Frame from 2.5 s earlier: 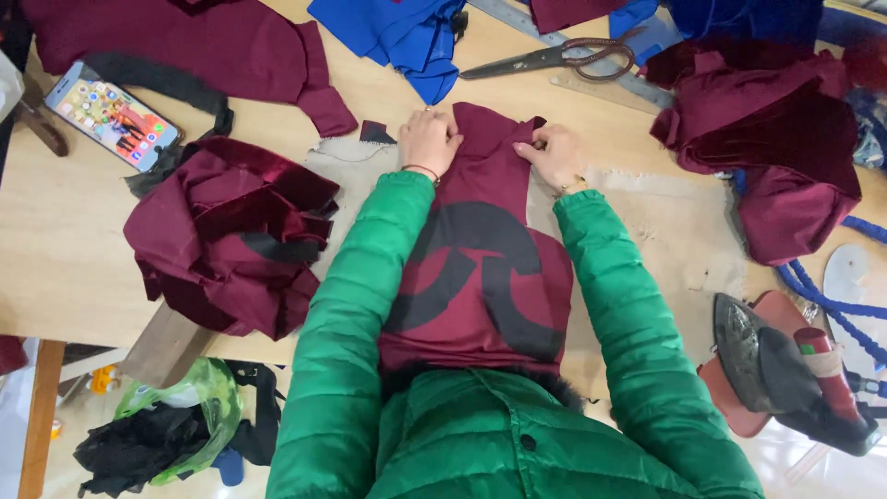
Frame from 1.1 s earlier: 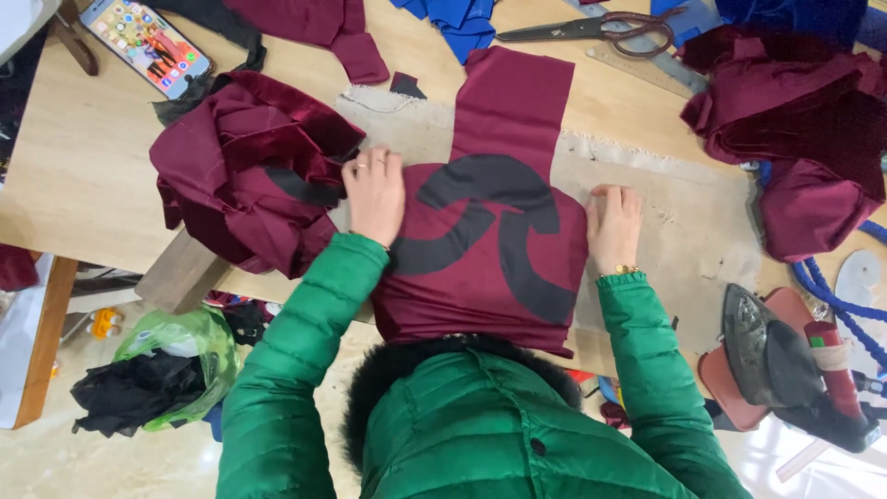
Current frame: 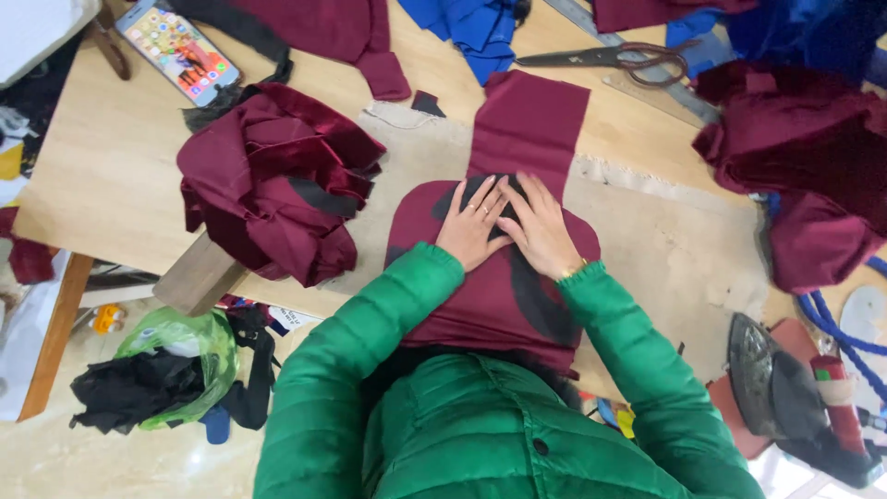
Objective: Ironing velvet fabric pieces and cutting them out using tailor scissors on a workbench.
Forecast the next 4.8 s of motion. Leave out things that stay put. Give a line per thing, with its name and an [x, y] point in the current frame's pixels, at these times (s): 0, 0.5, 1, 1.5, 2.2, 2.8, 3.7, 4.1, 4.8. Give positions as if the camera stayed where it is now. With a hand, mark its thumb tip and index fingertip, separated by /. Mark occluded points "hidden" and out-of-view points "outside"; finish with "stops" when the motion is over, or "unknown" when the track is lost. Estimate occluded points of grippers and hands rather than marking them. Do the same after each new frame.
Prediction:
maroon velvet piece with wide black facing: [288, 164] [288, 164] [288, 164] [286, 153] [423, 172] [553, 207] [523, 193] [555, 184] [709, 95]
dark red velvet bodice piece: [270, 243] [270, 243] [270, 243] [270, 243] [270, 243] [270, 243] [270, 243] [270, 243] [270, 210]
left hand: [514, 240]/[508, 193] [448, 217]/[430, 174] [292, 177]/[250, 153] [300, 152]/[270, 126] [527, 270]/[531, 247] [435, 198]/[434, 192] [442, 169]/[446, 154] [481, 217]/[492, 199] [300, 220]/[252, 206]
right hand: [502, 220]/[502, 187] [551, 190]/[564, 149] [536, 224]/[537, 182] [504, 241]/[498, 197] [560, 231]/[562, 204] [765, 252]/[737, 221] [478, 250]/[515, 179] [556, 198]/[577, 155] [730, 115]/[747, 62]

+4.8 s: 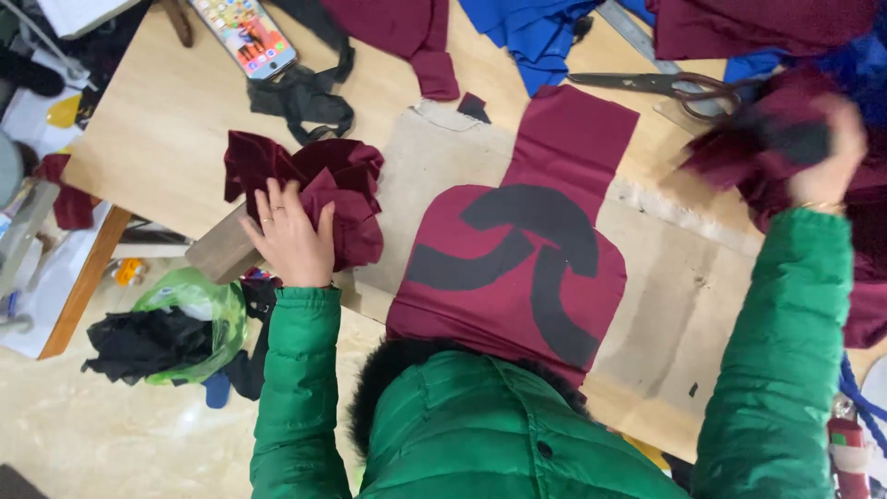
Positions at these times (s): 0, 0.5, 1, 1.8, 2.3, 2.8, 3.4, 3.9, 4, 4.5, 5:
dark red velvet bodice piece: [312, 191] [362, 190] [509, 199] [654, 202] [570, 193] [560, 269] [555, 265] [551, 260] [551, 261] [575, 259] [566, 281]
left hand: [332, 204]/[289, 183] [392, 214]/[385, 172] [503, 175]/[524, 175] [513, 178]/[498, 159] [521, 197]/[518, 193] [510, 186]/[513, 181] [525, 192]/[521, 167] [531, 200]/[533, 175] [531, 197]/[533, 177] [526, 217]/[536, 211] [503, 311]/[515, 292]
right hand: [779, 159]/[805, 107] [661, 219]/[689, 163] [618, 209]/[628, 185] [832, 235]/[846, 200] [580, 220]/[598, 155] [547, 227]/[546, 221] [593, 191]/[585, 174] [572, 196]/[573, 190] [582, 195]/[583, 195] [685, 212]/[706, 191] [554, 325]/[552, 304]

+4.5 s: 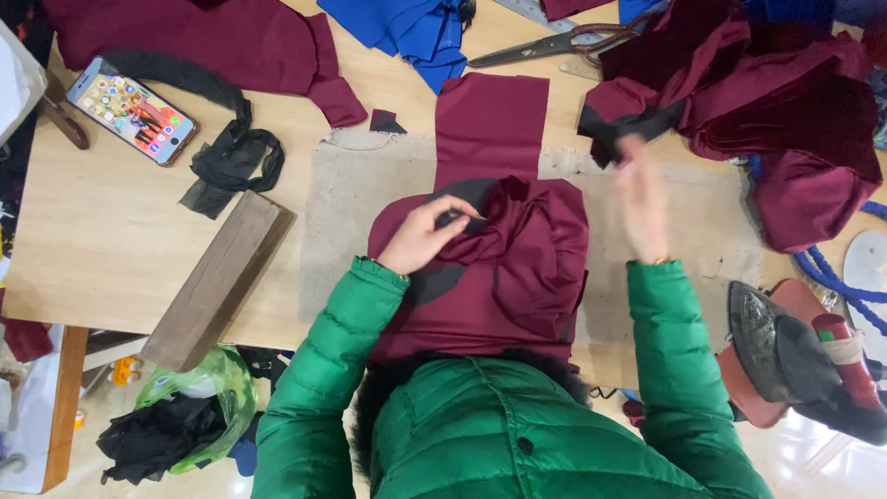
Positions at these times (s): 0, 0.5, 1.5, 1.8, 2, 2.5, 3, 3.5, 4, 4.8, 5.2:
dark red velvet bodice piece: [527, 249] [527, 272] [533, 55] [492, 139] [491, 141] [494, 135] stops
left hand: [469, 222]/[477, 213] [473, 321]/[480, 298] [396, 96]/[425, 56] [412, 233]/[413, 224] [411, 212]/[393, 207] [407, 150]/[394, 148] [397, 158]/[386, 153] [434, 218]/[440, 200] [437, 226]/[431, 215] [437, 225]/[428, 222] [440, 240]/[440, 218]
right hand: [621, 171]/[636, 143] [534, 313]/[526, 294] [681, 122]/[654, 56] [573, 245]/[566, 212] [590, 216]/[589, 198] [575, 155]/[586, 148] [572, 124]/[582, 124] [573, 195]/[600, 181] [577, 217]/[588, 220] [546, 238]/[545, 234] [517, 236]/[519, 202]

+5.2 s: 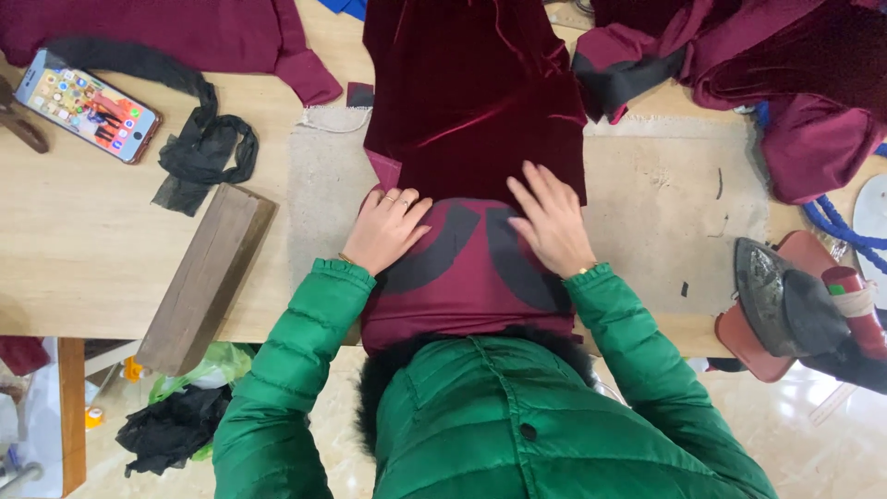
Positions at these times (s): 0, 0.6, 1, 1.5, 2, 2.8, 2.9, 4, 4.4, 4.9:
left hand: [430, 225]/[428, 202] [420, 231]/[417, 190] [478, 243]/[475, 184] [422, 171]/[410, 141] [398, 174]/[386, 178] [458, 219]/[460, 169] [462, 226]/[463, 176] [481, 234]/[477, 180] [495, 238]/[492, 185] [494, 236]/[492, 185]
right hand: [510, 215]/[510, 179] [492, 223]/[504, 170] [541, 236]/[562, 190] [575, 185]/[604, 161] [576, 180]/[587, 186] [503, 232]/[517, 189] [497, 241]/[514, 196] [516, 232]/[535, 188] [515, 198]/[513, 166] [551, 169]/[558, 138]

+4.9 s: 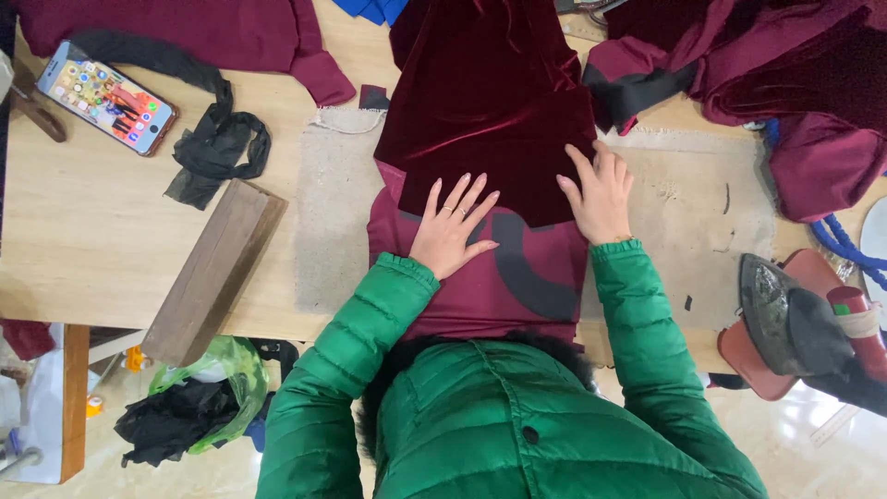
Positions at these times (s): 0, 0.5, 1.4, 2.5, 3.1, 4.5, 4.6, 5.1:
left hand: [499, 243]/[499, 192] [441, 243]/[414, 195] [447, 258]/[433, 210] [440, 250]/[425, 205] [462, 231]/[469, 180] [444, 233]/[429, 175] [435, 237]/[416, 180] [452, 255]/[446, 199]
right hand: [559, 179]/[568, 148] [488, 189]/[478, 165] [536, 249]/[539, 212] [541, 243]/[549, 202] [507, 188]/[505, 146] [496, 236]/[496, 177] [514, 228]/[519, 172] [534, 251]/[539, 205]

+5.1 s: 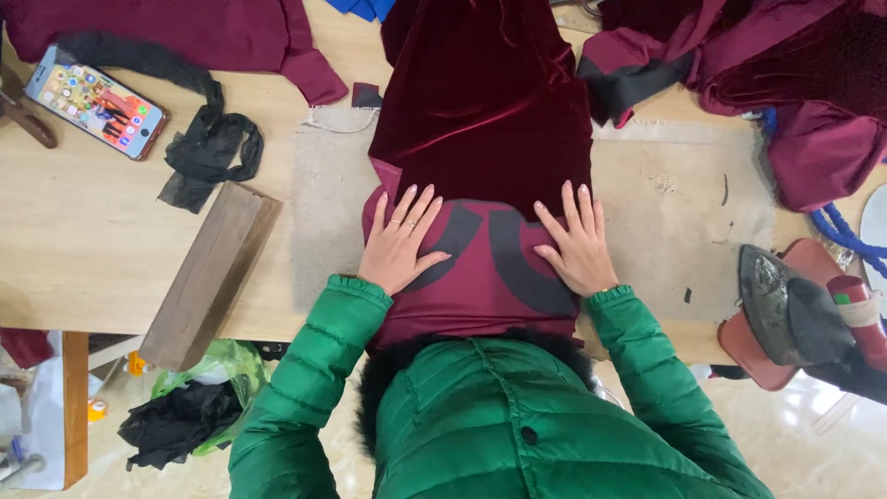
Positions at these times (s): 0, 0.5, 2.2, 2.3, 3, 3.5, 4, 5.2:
large tailor scissors: outside outside hidden [789, 15] [682, 341] [751, 271] [740, 220] [679, 193]
left hand: [451, 254]/[443, 198] [440, 259]/[423, 205] [392, 268]/[357, 231] [393, 267]/[358, 229] [504, 311]/[479, 263] [595, 298]/[589, 256] [574, 266]/[576, 261] [578, 265]/[582, 261]
right hand: [533, 249]/[536, 202] [562, 180]/[572, 133] unknown

